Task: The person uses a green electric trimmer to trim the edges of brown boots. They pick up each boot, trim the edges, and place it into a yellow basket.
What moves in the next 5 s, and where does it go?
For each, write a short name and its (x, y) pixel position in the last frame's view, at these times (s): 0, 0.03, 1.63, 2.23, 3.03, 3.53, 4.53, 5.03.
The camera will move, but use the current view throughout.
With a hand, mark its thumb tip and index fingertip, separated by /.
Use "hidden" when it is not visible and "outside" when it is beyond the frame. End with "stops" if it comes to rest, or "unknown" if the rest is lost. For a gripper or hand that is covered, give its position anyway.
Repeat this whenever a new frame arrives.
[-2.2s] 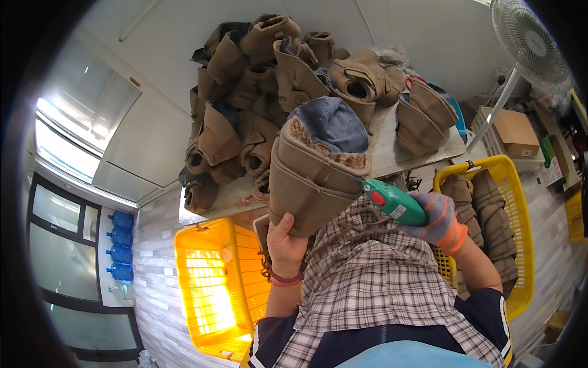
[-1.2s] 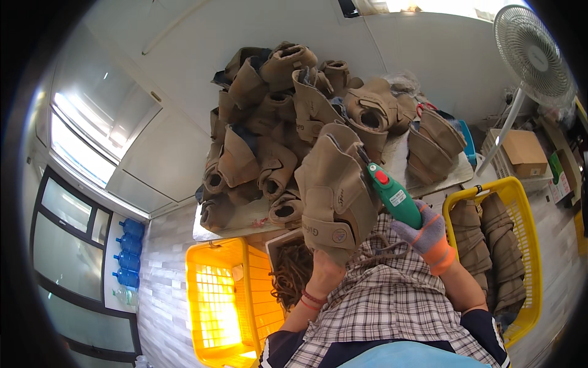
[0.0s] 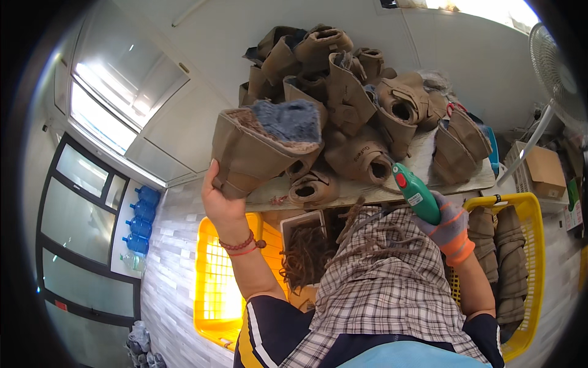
green electric trimmer: (416, 194) (412, 197) (405, 204) (414, 192) (460, 194) (496, 207) (498, 217) (468, 213)
brown fur-lined boot upper: (257, 152) (263, 156) (341, 163) (347, 163) (247, 88) (252, 83) (276, 84) (276, 84)
brown fur-lined boot upper: (455, 160) (455, 160) (455, 160) (455, 160) (455, 160) (455, 160) (463, 156) (426, 150)
left hand: (216, 162)/(224, 150) (217, 166)/(224, 154) (333, 208)/(329, 182) (351, 224)/(366, 209) (238, 104)/(232, 99) (249, 109)/(246, 101) (440, 164)/(435, 156) (349, 158)/(359, 148)
right hand: (415, 219)/(428, 193) (414, 220)/(426, 194) (404, 239)/(410, 204) (410, 228)/(420, 202) (456, 220)/(461, 210) (488, 226)/(489, 225) (489, 228)/(492, 227) (458, 233)/(473, 217)

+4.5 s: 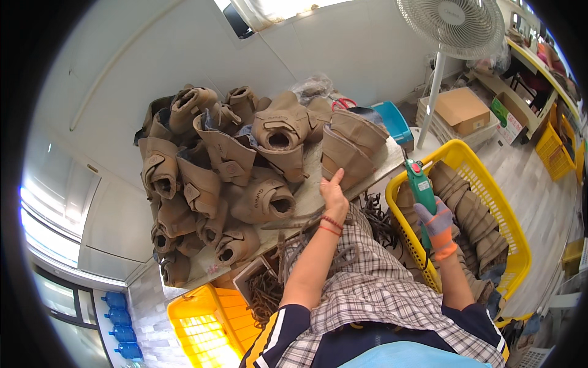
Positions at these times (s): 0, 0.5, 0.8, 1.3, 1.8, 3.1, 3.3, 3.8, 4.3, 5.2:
green electric trimmer: (422, 190) (386, 203) (358, 227) (352, 232) (340, 238) (331, 212) (342, 197) (405, 178) (431, 180) (426, 182)
brown fur-lined boot upper: (347, 160) (272, 201) (267, 216) (261, 233) (258, 231) (269, 210) (281, 213) (259, 86) (266, 98) (265, 107)
brown fur-lined boot upper: (360, 124) (360, 124) (360, 124) (360, 124) (360, 124) (360, 124) (360, 124) (360, 124) (360, 124) (337, 163)
brown fur-lined boot upper: (354, 141) (354, 141) (354, 141) (354, 141) (354, 141) (354, 141) (354, 141) (354, 141) (354, 141) (320, 187)
left hand: (340, 170)/(333, 163) (241, 215)/(248, 200) unknown
right hand: (415, 205)/(420, 201) (384, 227)/(393, 204) (369, 242)/(370, 212) (366, 246)/(363, 217) (353, 253)/(351, 223) (338, 247)/(342, 218) (350, 230)/(353, 208) (404, 202)/(406, 192) (428, 202)/(430, 194) (420, 206)/(428, 192)

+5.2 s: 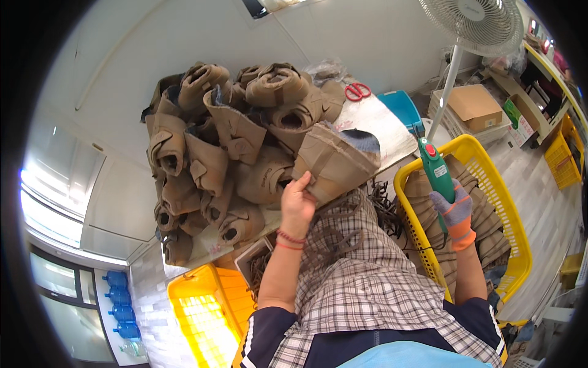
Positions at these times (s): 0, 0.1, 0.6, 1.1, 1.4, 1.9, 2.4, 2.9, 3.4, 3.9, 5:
green electric trimmer: (437, 172) (427, 179) (377, 215) (363, 224) (362, 229) (358, 226) (376, 205) (413, 175) (442, 177) (395, 189) (351, 212)
brown fur-lined boot upper: (349, 145) (341, 159) (293, 200) (300, 202) (303, 189) (294, 171) (315, 143) (358, 139) (366, 123) (357, 140) (357, 140)
brown fur-lined boot upper: (331, 168) (318, 182) (265, 224) (275, 225) (280, 223) (279, 215) (306, 197) (334, 185) (351, 141) (256, 163) (262, 188)
left hand: (306, 173)/(310, 165) (285, 188)/(294, 178) (234, 228)/(243, 220) (247, 228)/(257, 219) (249, 230)/(256, 216) (286, 247)/(272, 230) (317, 244)/(318, 233) (327, 233)/(333, 224) (339, 160)/(340, 160) (213, 161)/(226, 147) (249, 213)/(242, 187)
right hand: (430, 196)/(439, 183) (422, 205)/(433, 184) (390, 227)/(390, 199) (378, 237)/(377, 207) (373, 246)/(376, 217) (362, 257)/(366, 223) (373, 236)/(383, 212) (409, 199)/(413, 192) (434, 194)/(438, 190) (393, 214)/(409, 184) (356, 241)/(361, 204)

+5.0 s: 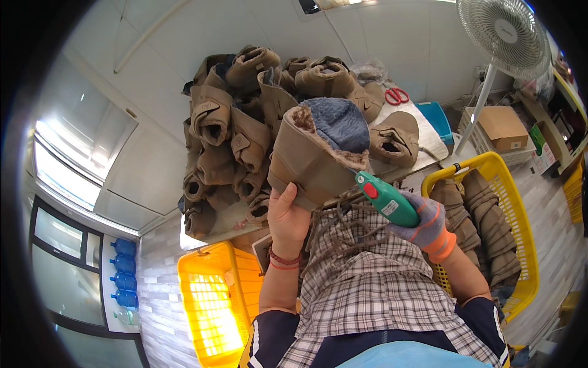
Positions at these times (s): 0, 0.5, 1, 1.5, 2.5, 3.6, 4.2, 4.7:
green electric trimmer: (387, 200) (385, 190) (392, 182) (392, 176) (423, 132) (490, 210) (482, 208) (482, 208)
brown fur-lined boot upper: (315, 158) (322, 154) (326, 157) (330, 176) (301, 231) (296, 228) (289, 237) (323, 256)
red-handled scissors: (396, 97) (396, 97) (396, 97) (396, 97) (396, 97) (396, 97) (389, 97) (440, 125)
left hand: (291, 185)/(288, 161) (318, 200)/(313, 178) (327, 217)/(336, 206) (324, 241)/(331, 237) (256, 264)/(257, 241) (257, 242)/(254, 234) (267, 250)/(261, 243) (273, 257)/(283, 253)
right hand: (388, 228)/(397, 194) (383, 222)/(392, 188) (392, 215)/(400, 191) (395, 206)/(399, 190) (419, 137)/(433, 135) (479, 202)/(495, 203) (386, 100)/(392, 99) (445, 134)/(444, 133)

